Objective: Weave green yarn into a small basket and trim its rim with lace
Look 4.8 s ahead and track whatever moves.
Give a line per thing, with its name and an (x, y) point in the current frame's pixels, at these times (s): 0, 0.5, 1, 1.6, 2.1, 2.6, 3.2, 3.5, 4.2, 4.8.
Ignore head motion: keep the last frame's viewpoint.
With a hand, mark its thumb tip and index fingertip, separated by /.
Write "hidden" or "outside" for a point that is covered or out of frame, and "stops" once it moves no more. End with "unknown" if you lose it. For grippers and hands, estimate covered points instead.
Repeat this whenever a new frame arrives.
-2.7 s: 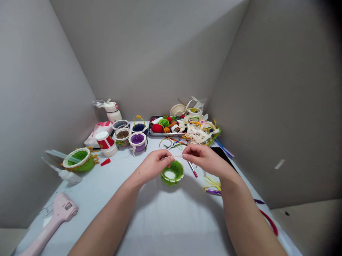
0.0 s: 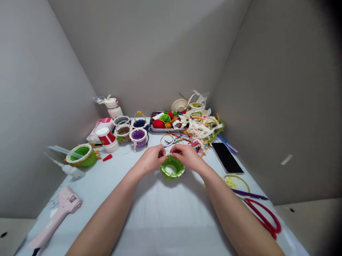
thin white strip: (168, 154) (170, 153) (172, 137) (166, 147) (170, 143) (175, 141) (181, 141) (170, 152) (168, 157) (170, 159)
left hand: (166, 158)/(165, 157) (166, 154)/(164, 155) (153, 140)/(153, 137) (153, 152)/(155, 148) (160, 152)/(160, 146) (167, 147)/(170, 142) (162, 149)/(163, 149) (170, 156)/(174, 155) (165, 159)/(164, 160) (166, 160)/(166, 158)
right hand: (172, 155)/(171, 156) (174, 151)/(174, 153) (191, 136)/(190, 135) (182, 152)/(178, 151) (183, 141)/(182, 142) (183, 139)/(181, 140) (200, 137)/(198, 138) (171, 153)/(167, 149) (172, 155)/(174, 158) (175, 157)/(177, 159)

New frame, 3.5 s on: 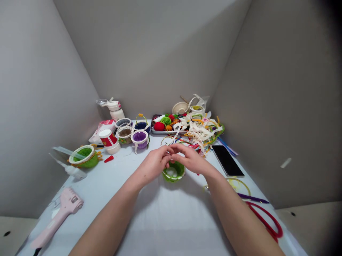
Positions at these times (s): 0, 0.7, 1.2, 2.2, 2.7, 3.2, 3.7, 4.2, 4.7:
thin white strip: (171, 154) (169, 159) (171, 161) stops
left hand: (171, 158)/(175, 157) (166, 161)/(165, 162) (167, 161)/(166, 160) (165, 162)/(169, 161) (169, 161)/(169, 163) stops
right hand: (172, 155)/(168, 151) (173, 157)/(174, 160) (176, 159)/(178, 161) (175, 160)/(175, 161) (175, 159)/(174, 162) (174, 157)/(175, 160) (174, 160)/(174, 162) (174, 160)/(175, 162) (175, 156)/(179, 163)

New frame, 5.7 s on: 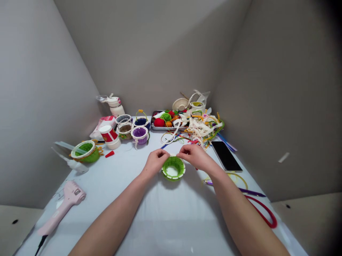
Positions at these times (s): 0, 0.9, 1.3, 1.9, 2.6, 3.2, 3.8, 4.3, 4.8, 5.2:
thin white strip: (173, 156) (174, 155) (173, 156) (173, 156) (172, 157) (176, 159) (177, 141) hidden hidden hidden
left hand: (169, 155)/(169, 157) (168, 154)/(171, 155) (169, 155)/(171, 156) (168, 157)/(170, 158) (167, 157)/(169, 158) (165, 157)/(167, 159) (173, 156)/(170, 153) (170, 156)/(169, 157) (167, 149)/(169, 155) (165, 148)/(166, 156)
right hand: (177, 155)/(181, 159) (179, 153)/(179, 156) (178, 154)/(180, 159) (177, 153)/(178, 159) (176, 155)/(178, 160) (184, 160)/(187, 166) (189, 138)/(187, 138) (183, 154)/(181, 149) (184, 154)/(183, 151) (192, 134)/(190, 136)

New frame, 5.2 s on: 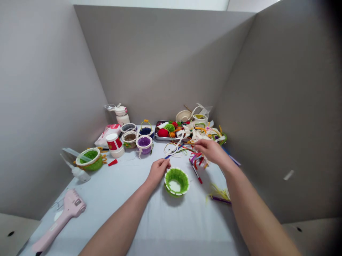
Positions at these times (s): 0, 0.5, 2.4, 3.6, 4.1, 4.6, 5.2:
long cream lace ribbon: (182, 134) (180, 133) (190, 82) (194, 103) (187, 106) (179, 109) (179, 140)
tangle of ribbons and colored cords: (205, 135) (205, 135) (205, 135) (205, 135) (205, 135) (205, 135) (204, 143)
right hand: (196, 146)/(193, 148) (183, 126)/(183, 124) (214, 24)/(209, 24) (203, 79)/(200, 74) unknown

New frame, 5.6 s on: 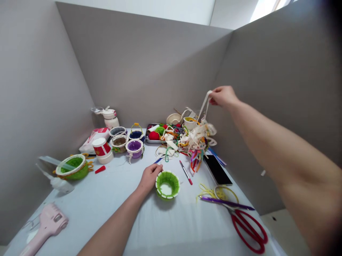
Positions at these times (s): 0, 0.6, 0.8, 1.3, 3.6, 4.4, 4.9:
long cream lace ribbon: (170, 143) (170, 143) (170, 143) (170, 143) (165, 103) (166, 138) (174, 135)
tangle of ribbons and colored cords: (199, 138) (195, 144) (195, 144) (199, 150) stops
green cord: (167, 152) (167, 152) (167, 152) (167, 152) (169, 100) hidden hidden
left hand: (163, 165)/(161, 173) (162, 166)/(161, 173) (162, 165)/(161, 173) (162, 165)/(161, 174) (167, 58)/(171, 73) (163, 134)/(165, 129) (188, 106)/(188, 109)
right hand: (208, 95)/(208, 96) (192, 116)/(190, 112) (189, 130)/(189, 123) (202, 153)/(199, 148) (183, 96)/(185, 95) (184, 132)/(185, 133) (189, 84)/(194, 86)

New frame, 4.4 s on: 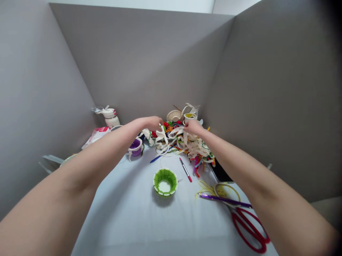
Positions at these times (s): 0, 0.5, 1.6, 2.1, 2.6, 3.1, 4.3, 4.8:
tangle of ribbons and colored cords: (196, 146) (196, 146) (197, 147) (195, 145) (192, 147) (184, 148) stops
short cream lace piece: hidden hidden hidden (208, 121) (224, 60) (177, 113) (147, 224) (150, 205)
left hand: (161, 132)/(164, 126) (185, 101)/(186, 105) (189, 142)/(193, 130) (181, 160)/(183, 152) (178, 153)/(179, 148) (156, 140)/(161, 143) (121, 192)/(128, 199) outside
right hand: (183, 129)/(185, 130) (183, 78)/(188, 80) (205, 133)/(208, 132) (210, 120)/(209, 120) (250, 35)/(246, 38) (222, 105)/(218, 113) (200, 206)/(194, 198) outside/(153, 239)

